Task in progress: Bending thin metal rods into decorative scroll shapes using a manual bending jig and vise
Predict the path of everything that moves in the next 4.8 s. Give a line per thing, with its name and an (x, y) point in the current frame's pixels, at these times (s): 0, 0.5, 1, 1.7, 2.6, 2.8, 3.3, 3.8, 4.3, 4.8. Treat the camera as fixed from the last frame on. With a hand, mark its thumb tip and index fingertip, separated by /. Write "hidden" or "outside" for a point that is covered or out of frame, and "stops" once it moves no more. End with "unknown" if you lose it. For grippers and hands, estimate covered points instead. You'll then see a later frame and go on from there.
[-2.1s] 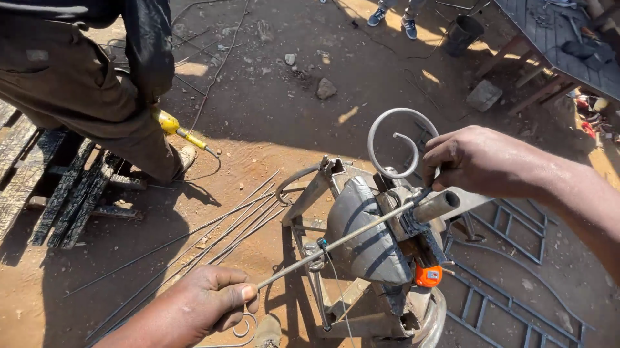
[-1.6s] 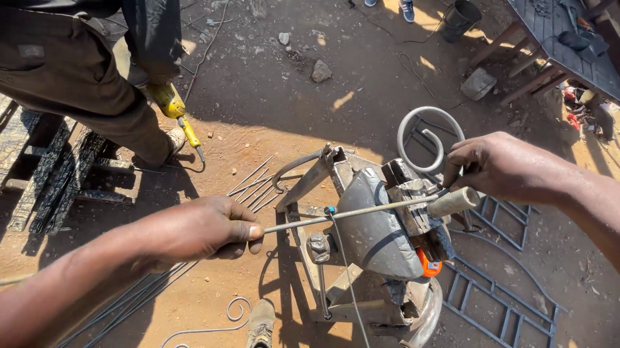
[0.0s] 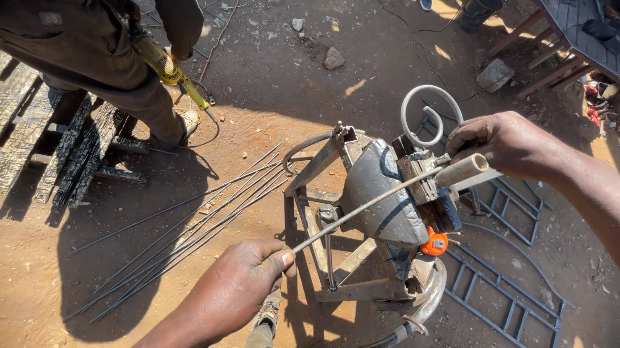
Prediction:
thin metal rod with a scrolled end: (334, 225) (332, 212) (293, 306) outside (191, 322) (192, 319) (192, 321) (189, 310) stops
left hand: (289, 253)/(284, 284) (286, 230)/(269, 249) (176, 340)/outside outside (179, 325)/(180, 328) (184, 321)/(183, 323) (182, 322)/(180, 324) (182, 309)/(179, 310) (182, 309)/(179, 309) (176, 308)/(176, 307)
right hand: (452, 168)/(454, 163) (464, 160)/(455, 163) (486, 237)/(477, 219) outside/(247, 332) (253, 305)/(255, 307) (254, 305)/(254, 306) (250, 306)/(252, 307) stops

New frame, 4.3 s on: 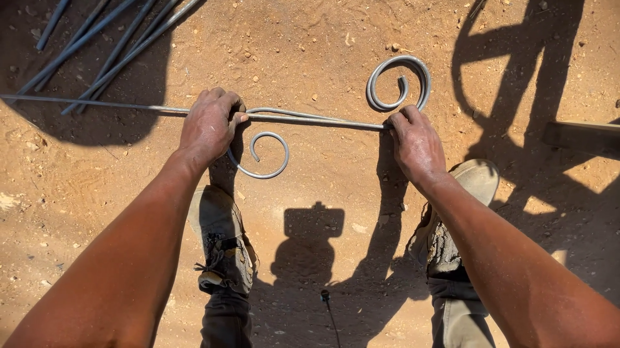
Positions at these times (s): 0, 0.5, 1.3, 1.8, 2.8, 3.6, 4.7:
left hand: (248, 114)/(242, 114) (236, 109)/(235, 106) (239, 110)/(240, 108) (239, 109)/(241, 108) (246, 129)/(242, 121) unknown
right hand: (392, 130)/(391, 129) (391, 130)/(392, 131) (425, 86)/(436, 82) (422, 90)/(425, 87) (447, 95)/(450, 87) unknown

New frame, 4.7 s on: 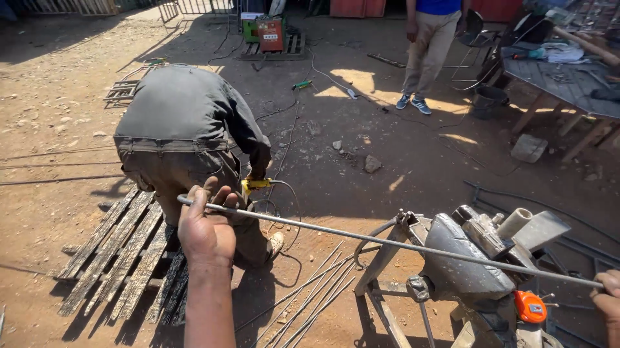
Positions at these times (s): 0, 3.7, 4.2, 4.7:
thin metal rod with a scrolled end: (373, 240) outside outside (305, 333)
right hand: (593, 293)/(608, 296) (504, 250)/(509, 222) unknown

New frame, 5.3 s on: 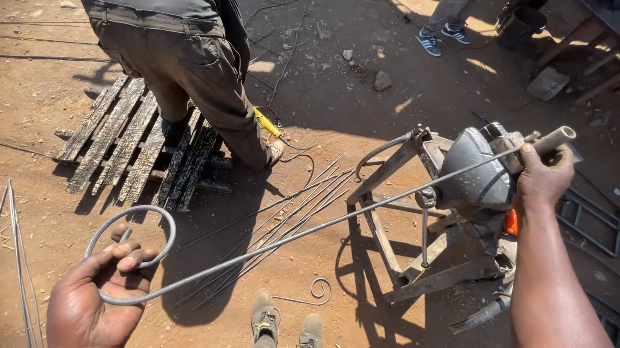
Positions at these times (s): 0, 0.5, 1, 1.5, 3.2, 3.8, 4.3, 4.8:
thin metal rod with a scrolled end: (310, 231) (320, 243) (329, 246) (318, 272) outside outside outside (532, 347)
left hand: (121, 250)/(126, 228) (124, 281)/(125, 262) (140, 295)/(142, 277) (128, 347)/(133, 327) outside outside unknown

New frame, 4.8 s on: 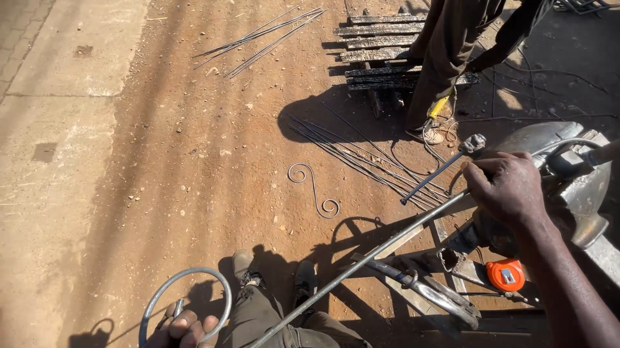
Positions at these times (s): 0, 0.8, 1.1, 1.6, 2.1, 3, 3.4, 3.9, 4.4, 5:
thin metal rod with a scrolled end: (373, 254) (397, 310) (417, 322) outside outside outside outside outside outside (501, 339)
left hand: (172, 310)/(185, 327) outside outside outside outside outside outside outside outside outside
right hand: (471, 167)/(477, 193) (479, 178)/(505, 198) (483, 185)/(495, 197) (467, 183)/(471, 185) (471, 191)/(476, 190) (502, 216)/(498, 217) (513, 219)/(524, 222) (538, 268)/(569, 264) (535, 237)/(570, 234) (487, 228)/(479, 220)

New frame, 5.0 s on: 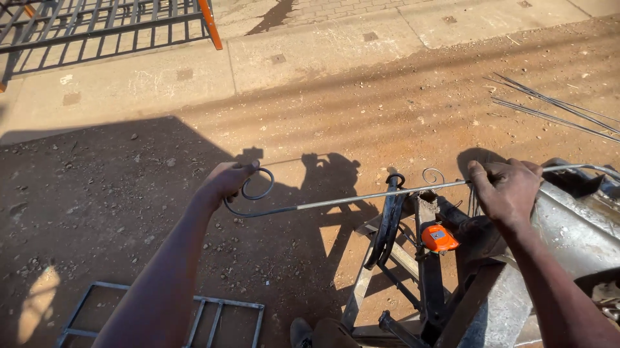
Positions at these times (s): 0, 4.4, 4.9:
thin metal rod with a scrolled end: (387, 194) outside outside
right hand: (473, 161)/(477, 176) (530, 237)/(560, 246) (556, 239)/(576, 249)

